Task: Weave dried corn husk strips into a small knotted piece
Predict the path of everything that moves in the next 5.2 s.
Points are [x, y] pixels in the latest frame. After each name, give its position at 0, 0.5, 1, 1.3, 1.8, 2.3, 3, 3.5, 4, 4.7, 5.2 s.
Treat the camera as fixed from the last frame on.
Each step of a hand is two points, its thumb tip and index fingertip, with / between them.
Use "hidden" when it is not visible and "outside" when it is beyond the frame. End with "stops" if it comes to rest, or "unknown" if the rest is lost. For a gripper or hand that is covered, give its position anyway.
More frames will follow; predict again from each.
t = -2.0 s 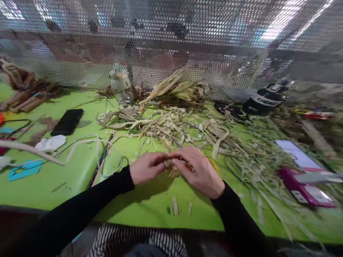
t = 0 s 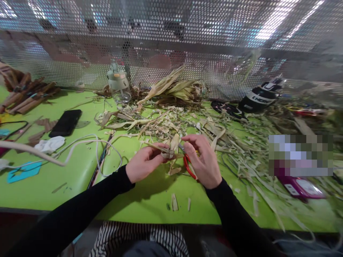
knotted corn husk piece: [171, 152] [176, 166] [163, 150] [168, 149] [173, 161] [177, 164] [171, 156] [171, 156] [171, 157] [173, 157] [169, 153]
left hand: [170, 154]/[170, 150] [172, 170]/[178, 168] [166, 152]/[159, 147] [170, 154]/[168, 153] [170, 162]/[171, 169] [177, 166]/[176, 177] [178, 162]/[173, 160] [168, 152]/[169, 161] [167, 151]/[169, 160] [174, 161]/[172, 164] [168, 155]/[163, 149]
right hand: [184, 144]/[179, 143] [179, 144]/[179, 148] [175, 153]/[180, 167] [174, 149]/[170, 152] [174, 147]/[170, 147] [169, 150]/[166, 151] [174, 146]/[173, 150] [174, 149]/[176, 157] [183, 144]/[182, 154] [177, 149]/[174, 148] [171, 154]/[168, 155]

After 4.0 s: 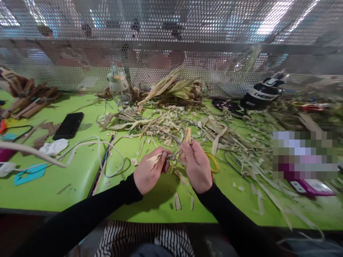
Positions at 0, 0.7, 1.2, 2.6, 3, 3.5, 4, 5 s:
left hand: [168, 151]/[170, 160] [176, 161]/[174, 164] [169, 155]/[165, 149] [169, 156]/[169, 151] [167, 155]/[169, 150] [164, 154]/[166, 153] [166, 158]/[171, 152] [176, 163]/[172, 154]
right hand: [184, 143]/[184, 153] [178, 149]/[175, 148] [172, 154]/[170, 155] [176, 155]/[174, 151] [174, 157]/[173, 154] [172, 161]/[170, 159] [171, 156]/[172, 155] [175, 148]/[181, 159]

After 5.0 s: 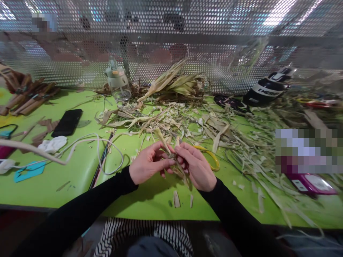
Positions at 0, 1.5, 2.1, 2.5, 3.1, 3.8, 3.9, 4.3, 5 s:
knotted corn husk piece: [174, 156] [165, 150] [165, 144] [169, 148] [170, 154] [164, 148] [164, 146] [162, 149] [162, 145]
left hand: [176, 161]/[172, 152] [169, 150]/[164, 147] [167, 147]/[165, 139] [168, 149]/[166, 145] [174, 157]/[170, 153] [160, 148]/[166, 146] [161, 146]/[165, 144] [166, 148]/[166, 149] [162, 145]/[160, 144]
right hand: [175, 145]/[181, 157] [155, 172]/[160, 181] [173, 147]/[173, 142] [174, 151]/[175, 154] [176, 148]/[174, 146] [184, 139]/[180, 139] [176, 150]/[173, 148] [163, 161]/[155, 159] [164, 155]/[165, 154]

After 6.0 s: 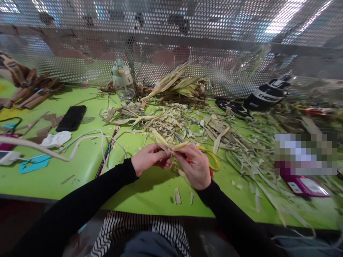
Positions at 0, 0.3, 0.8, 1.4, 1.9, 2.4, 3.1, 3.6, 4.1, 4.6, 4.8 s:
knotted corn husk piece: [170, 151] [163, 152] [169, 147] [168, 153] [171, 152] [170, 156] [170, 157] [172, 159] [172, 156] [174, 159] [173, 160]
left hand: [174, 153]/[171, 158] [169, 161]/[165, 163] [169, 147]/[171, 158] [170, 155]/[165, 160] [170, 149]/[169, 162] [173, 144]/[171, 161] [171, 146]/[170, 161] [173, 162]/[176, 161] [173, 157]/[175, 159] [173, 157]/[176, 158] [174, 160]/[177, 162]
right hand: [173, 152]/[169, 150] [169, 157]/[162, 150] [172, 151]/[170, 150] [171, 155]/[167, 153] [171, 153]/[174, 138] [174, 154]/[172, 149] [176, 155]/[177, 158] [178, 157]/[177, 161] [176, 156]/[171, 156] [183, 155]/[182, 160] [182, 158]/[181, 163]

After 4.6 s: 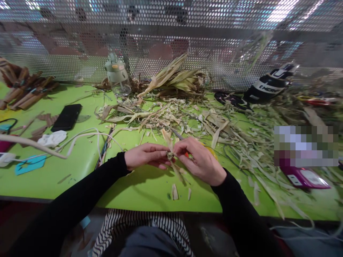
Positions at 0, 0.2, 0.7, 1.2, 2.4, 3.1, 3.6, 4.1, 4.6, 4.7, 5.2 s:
knotted corn husk piece: [171, 155] [170, 157] [169, 157] [169, 153] [169, 145] [168, 150] [173, 152] [169, 151] [158, 140] [158, 141] [168, 145]
left hand: [169, 154]/[173, 154] [171, 156]/[174, 158] [172, 159]/[176, 158] [172, 156]/[172, 154] [166, 150]/[168, 139] [165, 159]/[170, 154] [167, 162]/[171, 154] [174, 158]/[171, 158] [163, 144]/[159, 148] [160, 140]/[158, 142] [172, 144]/[168, 155]
right hand: [179, 151]/[179, 155] [178, 154]/[178, 159] [173, 156]/[174, 162] [174, 151]/[178, 155] [168, 150]/[179, 140] [167, 150]/[169, 150] [176, 142]/[178, 147] [170, 145]/[176, 142] [174, 148]/[181, 161] [176, 147]/[181, 157] [169, 148]/[168, 144]

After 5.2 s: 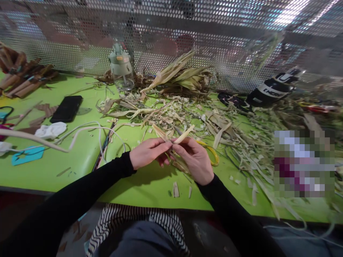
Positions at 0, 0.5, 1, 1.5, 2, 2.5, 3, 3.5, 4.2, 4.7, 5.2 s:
knotted corn husk piece: [172, 143] [174, 150] [176, 158] [175, 155] [173, 146] [178, 145] [176, 144] [171, 145] [173, 150] [168, 143] [169, 142]
left hand: [176, 143]/[172, 153] [178, 150]/[174, 163] [180, 168]/[174, 176] [177, 144]/[177, 165] [172, 147]/[169, 141] [176, 151]/[168, 156] [175, 152]/[171, 150] [174, 152]/[173, 134] [175, 150]/[173, 154] [168, 144]/[167, 144] [170, 142]/[172, 147]
right hand: [174, 146]/[172, 142] [180, 143]/[172, 142] [173, 152]/[174, 157] [187, 137]/[177, 146] [175, 146]/[174, 144] [175, 149]/[177, 141] [176, 145]/[170, 139] [173, 148]/[179, 141] [183, 139]/[176, 146] [174, 149]/[179, 159] [165, 151]/[172, 162]

